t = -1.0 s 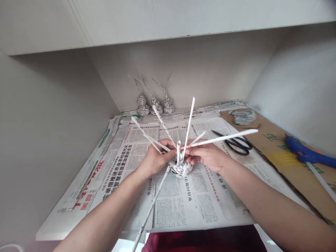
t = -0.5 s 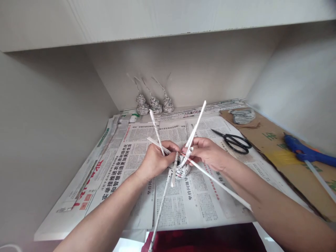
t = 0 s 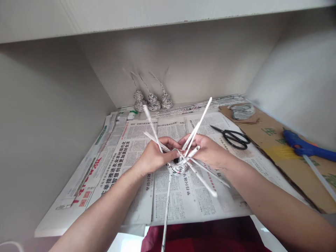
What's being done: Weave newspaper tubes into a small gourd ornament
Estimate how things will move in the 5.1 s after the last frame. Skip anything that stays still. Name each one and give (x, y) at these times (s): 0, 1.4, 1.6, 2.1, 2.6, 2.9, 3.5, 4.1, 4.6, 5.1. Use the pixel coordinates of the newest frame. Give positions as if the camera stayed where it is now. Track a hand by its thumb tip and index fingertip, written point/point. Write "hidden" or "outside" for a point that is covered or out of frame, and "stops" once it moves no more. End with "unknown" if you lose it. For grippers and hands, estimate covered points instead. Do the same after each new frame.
left hand: (182, 153)/(180, 149) (181, 155)/(181, 152) (181, 156)/(180, 154) (176, 141)/(175, 144) (173, 154)/(179, 144) (176, 154)/(176, 147) (181, 153)/(178, 147) (180, 150)/(178, 151) (181, 155)/(180, 153) (181, 151)/(179, 153)
right hand: (182, 155)/(180, 145) (182, 149)/(182, 151) (180, 152)/(179, 148) (182, 153)/(184, 155) (182, 148)/(186, 151) (180, 150)/(184, 151) (181, 154)/(181, 153) (184, 154)/(182, 156) (187, 150)/(182, 152) (187, 156)/(185, 154)

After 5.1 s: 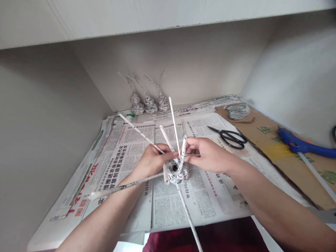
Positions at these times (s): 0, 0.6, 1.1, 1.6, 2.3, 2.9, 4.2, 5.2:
partly woven newspaper gourd with tube spokes: (176, 172) (176, 166) (174, 164) (174, 164) (175, 165) (177, 167) (177, 171) (176, 165)
left hand: (179, 154)/(177, 156) (177, 152)/(175, 153) (177, 150)/(173, 151) (176, 148)/(173, 152) (178, 150)/(177, 147) (179, 156)/(182, 154) (182, 156)/(179, 155) (177, 148)/(175, 150)
right hand: (185, 159)/(184, 156) (180, 155)/(176, 153) (184, 148)/(182, 149) (183, 148)/(183, 152) (181, 148)/(181, 144) (182, 153)/(182, 151) (186, 155)/(179, 150) (179, 152)/(183, 154)

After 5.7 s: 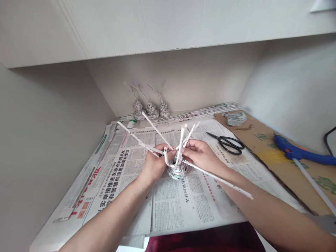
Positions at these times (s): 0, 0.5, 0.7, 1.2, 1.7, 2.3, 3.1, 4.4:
partly woven newspaper gourd with tube spokes: (177, 169) (176, 169) (174, 170) (172, 172) (175, 163) (175, 172) (183, 181) (176, 170)
left hand: (177, 152)/(176, 151) (177, 155)/(178, 153) (176, 155)/(178, 152) (172, 148)/(173, 153) (168, 158)/(175, 149) (176, 160)/(174, 160) (180, 165)/(180, 165) (177, 156)/(174, 159)
right hand: (179, 150)/(180, 151) (180, 153)/(180, 154) (179, 158)/(178, 153) (178, 159)/(179, 157) (180, 154)/(182, 154) (179, 159)/(177, 157) (177, 160)/(172, 161) (179, 155)/(181, 156)

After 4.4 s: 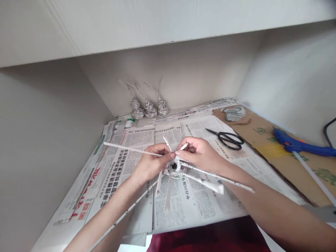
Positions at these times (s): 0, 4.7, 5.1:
partly woven newspaper gourd with tube spokes: (176, 168) hidden (159, 157)

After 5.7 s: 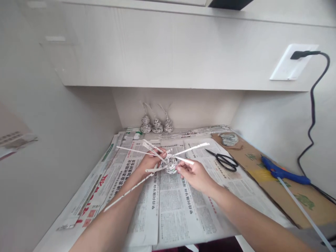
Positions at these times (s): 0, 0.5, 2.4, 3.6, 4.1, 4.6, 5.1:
partly woven newspaper gourd with tube spokes: (171, 166) (172, 166) (186, 187) (186, 196) stops
blue hot glue gun: (278, 172) (278, 172) hidden (240, 183) (237, 184) (233, 184) (233, 185)
left hand: (167, 154)/(166, 154) (167, 154)/(166, 154) (186, 171)/(185, 171) (186, 176)/(185, 176) (187, 176)/(186, 176) (188, 178)/(187, 178) (187, 179)/(188, 178)

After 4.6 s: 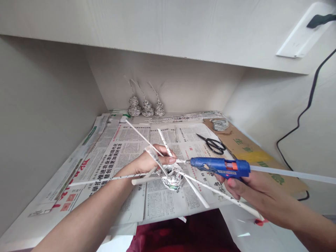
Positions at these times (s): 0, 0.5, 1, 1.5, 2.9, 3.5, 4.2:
partly woven newspaper gourd with tube spokes: (172, 178) (171, 178) (171, 176) (175, 181) (173, 173) (173, 175) (171, 168)
blue hot glue gun: (222, 167) (221, 167) (220, 164) (219, 161) (220, 171) (214, 170) (233, 148)
left hand: (177, 161)/(176, 162) (175, 163)/(176, 161) (174, 158)/(174, 158) (176, 158)/(176, 159) (173, 153)/(173, 153) (173, 155)/(173, 155) (172, 150)/(171, 151)

